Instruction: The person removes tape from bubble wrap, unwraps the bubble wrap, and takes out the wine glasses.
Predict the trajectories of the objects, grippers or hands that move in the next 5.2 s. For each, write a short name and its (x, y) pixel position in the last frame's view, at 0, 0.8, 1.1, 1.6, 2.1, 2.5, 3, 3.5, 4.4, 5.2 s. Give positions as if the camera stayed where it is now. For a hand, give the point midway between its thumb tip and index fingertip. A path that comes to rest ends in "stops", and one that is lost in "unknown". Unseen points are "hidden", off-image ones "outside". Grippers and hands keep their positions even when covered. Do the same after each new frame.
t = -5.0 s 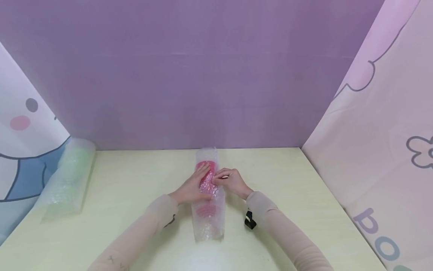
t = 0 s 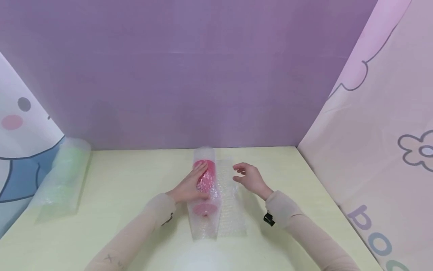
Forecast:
red wine glass: (205, 181) (206, 179) (206, 178) (202, 177) (198, 178) (196, 177) (198, 177) (197, 177) (193, 177) (186, 177)
clear bubble wrap sheet: (212, 195) (212, 192) (213, 192) (211, 191) (208, 191) (207, 191) (208, 191) (208, 191) (206, 191) (201, 191)
left hand: (209, 180) (209, 178) (208, 177) (202, 175) (192, 176) (188, 175) (202, 197) (202, 208) (191, 204) (173, 202)
right hand: (231, 174) (221, 188) stops

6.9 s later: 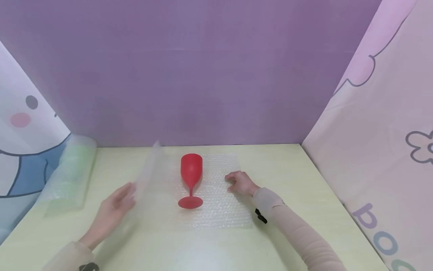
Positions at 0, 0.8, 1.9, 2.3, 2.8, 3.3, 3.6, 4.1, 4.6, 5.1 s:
left hand: (131, 190) (123, 202) (151, 196) (151, 200) stops
right hand: (225, 185) (225, 185) (225, 185) (225, 184) (225, 170) (200, 159) (192, 160) (187, 163) stops

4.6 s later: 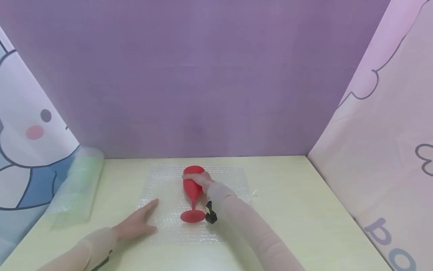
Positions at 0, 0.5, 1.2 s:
red wine glass: (194, 188) (195, 188) (194, 178)
right hand: (191, 177) (193, 176) (188, 167)

